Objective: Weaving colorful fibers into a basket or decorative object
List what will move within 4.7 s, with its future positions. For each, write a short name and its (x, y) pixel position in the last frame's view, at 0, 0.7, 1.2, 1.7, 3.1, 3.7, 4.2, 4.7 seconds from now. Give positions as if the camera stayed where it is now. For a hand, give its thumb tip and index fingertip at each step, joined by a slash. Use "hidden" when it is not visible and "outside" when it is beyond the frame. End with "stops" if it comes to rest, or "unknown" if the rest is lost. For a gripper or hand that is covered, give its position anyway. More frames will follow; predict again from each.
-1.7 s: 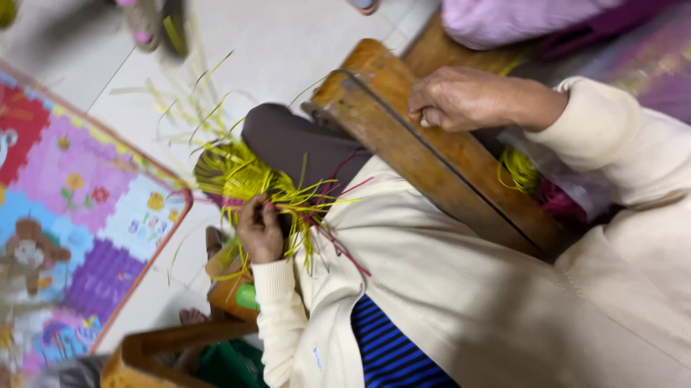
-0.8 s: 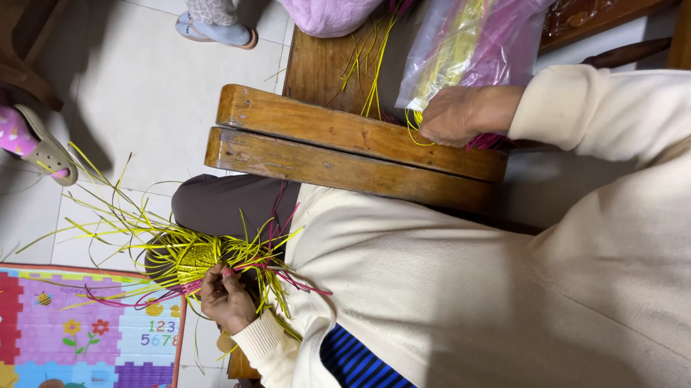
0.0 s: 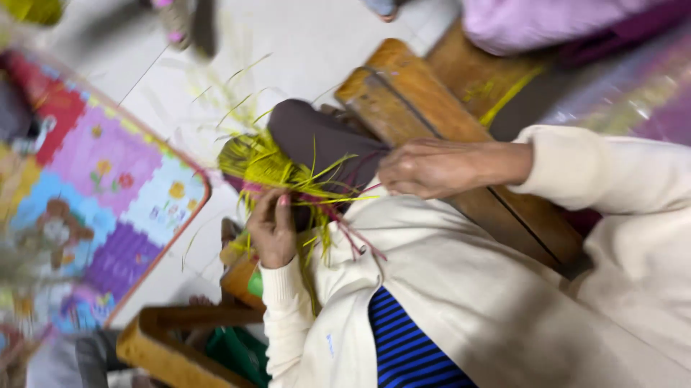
yellow and pink woven basket: (265, 172) (252, 173) (252, 173) (252, 173) (240, 182) (242, 179) (235, 180) (235, 186)
long pink fiber strand: (362, 191) (222, 183) (260, 97) (254, 201) (247, 211) (246, 205) (242, 212) (226, 161)
left hand: (284, 197)/(285, 189) (225, 226)/(231, 223) (222, 253)/(225, 251) (252, 212)/(257, 211) (254, 224)/(255, 215) (256, 219)/(252, 215) (247, 223)/(254, 216) (242, 253)/(252, 246)
right hand: (383, 192)/(399, 190) (195, 131)/(205, 127) outside (250, 202)/(250, 201) (246, 194)/(239, 202) (246, 193)/(245, 194) (233, 206)/(236, 204) (220, 108)/(221, 105)

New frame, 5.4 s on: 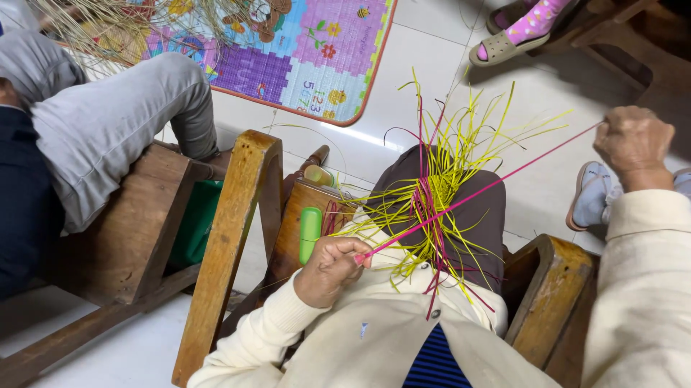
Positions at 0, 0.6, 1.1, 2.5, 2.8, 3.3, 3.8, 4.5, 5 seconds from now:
long pink fiber strand: (478, 192) (445, 170) (432, 201) outside outside (458, 148) (451, 166) (479, 168) (475, 179)
left hand: (363, 259)/(367, 268) (406, 217)/(409, 220) (418, 221)/(427, 222) (445, 166)/(449, 163) (437, 166)/(441, 172) (396, 149)/(406, 156) (438, 170)/(439, 175) (413, 173)/(413, 167) (415, 177)/(414, 176)
right hand: (608, 121)/(613, 129) (483, 162)/(477, 140) (441, 195)/(431, 193) (451, 170)/(451, 169) (450, 173)/(447, 169) (517, 156)/(517, 157) (461, 177)/(465, 159) (440, 182)/(453, 195) (424, 198)/(425, 201)

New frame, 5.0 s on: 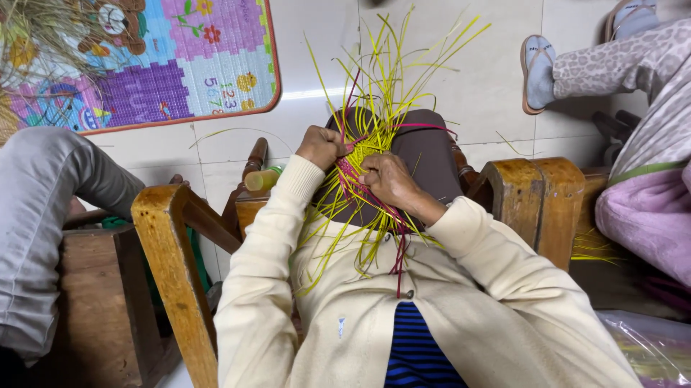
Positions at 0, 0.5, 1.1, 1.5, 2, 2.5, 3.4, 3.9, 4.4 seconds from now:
yellow and pink woven basket: (363, 163) (352, 197) (357, 191) (359, 192) (363, 189) (364, 193) (365, 187) (363, 186) (357, 185)
long pink fiber strand: (410, 125) (407, 160) (419, 157) (408, 147) (412, 146) (408, 146) hidden hidden hidden
left hand: (351, 148)/(350, 147) (341, 175)/(341, 171) (345, 172)/(348, 169) (346, 173)/(351, 173) (347, 172)/(345, 180) (348, 164)/(350, 173) (346, 164)/(350, 171) (350, 163)/(351, 170) (342, 156)/(350, 166)
right hand: (361, 176)/(363, 178) (338, 183)/(327, 175) (348, 163)/(340, 159) (347, 176)/(350, 178) (347, 163)/(344, 162) (356, 179)/(358, 184) (371, 174)/(369, 179) (363, 181)/(362, 180) (361, 180)/(362, 174)

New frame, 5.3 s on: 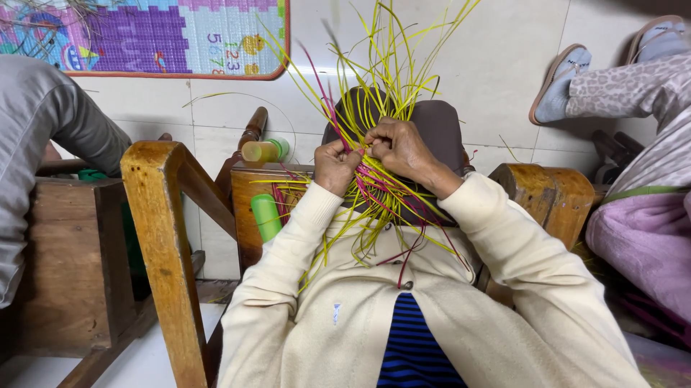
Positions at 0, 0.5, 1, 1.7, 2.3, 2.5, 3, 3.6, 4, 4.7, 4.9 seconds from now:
yellow and pink woven basket: (370, 170) (372, 171) (374, 170) (374, 170) (375, 167) (373, 167) (372, 168) (352, 166) (345, 165) (316, 158) (318, 172)
long pink fiber strand: hidden hidden hidden hidden hidden hidden hidden hidden hidden (289, 111) (319, 123)
left hand: (363, 151)/(366, 145) (365, 154)/(367, 144) (367, 152)/(368, 144) (364, 146)/(363, 139) (366, 136)/(369, 139) (363, 138)/(366, 143) (364, 144)/(365, 146) (343, 143)/(340, 150) (335, 142)/(335, 149) (291, 140)/(276, 161) (295, 145)/(298, 152)
right hand: (372, 146)/(367, 143) (365, 150)/(361, 141) (367, 147)/(370, 140) (372, 152)/(371, 148) (381, 156)/(380, 153) (376, 164)/(381, 155) (374, 142)/(374, 140) (356, 165)/(357, 166) (347, 165)/(349, 166) (379, 95)/(372, 87) (295, 156)/(291, 152)

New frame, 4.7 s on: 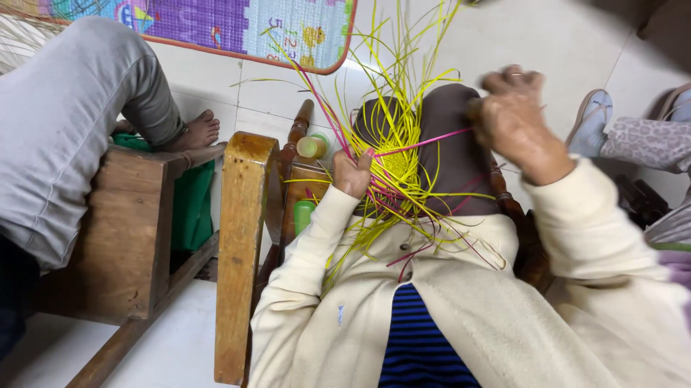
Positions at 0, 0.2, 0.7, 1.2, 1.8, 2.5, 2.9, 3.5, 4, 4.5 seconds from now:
yellow and pink woven basket: (392, 170) (397, 186) (405, 194) (410, 191) (413, 190) (411, 189) (412, 190) (401, 184) (404, 184) (410, 188)
long pink fiber strand: (430, 140) (483, 166) (572, 231) (572, 231) (572, 231) (572, 231) hidden hidden hidden hidden
left hand: (370, 149)/(353, 167) (371, 154)/(371, 160) (374, 159)/(354, 152) (391, 156)/(397, 151) (377, 194)/(381, 186) (399, 166)/(400, 166) (404, 161)/(403, 164) (380, 157)/(376, 171) (393, 163)/(396, 165) (397, 166)/(400, 168)
right hand: (477, 126)/(473, 117) (389, 170)/(387, 167) (409, 180)/(409, 179) (416, 179)/(415, 177) (415, 177)/(413, 177) (417, 178)/(415, 177) (414, 172)/(413, 171) stops

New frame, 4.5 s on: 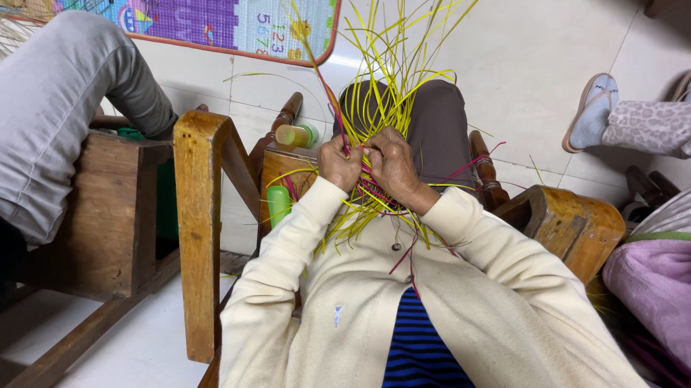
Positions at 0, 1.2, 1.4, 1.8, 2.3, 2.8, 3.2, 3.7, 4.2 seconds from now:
right hand: (367, 149)/(366, 149) (367, 163)/(367, 166) (372, 163)/(368, 162) (379, 165)/(382, 168) (378, 147)/(375, 154) (344, 129)/(341, 130) (385, 156)/(384, 165) (385, 163)/(382, 166) (387, 172)/(386, 183)

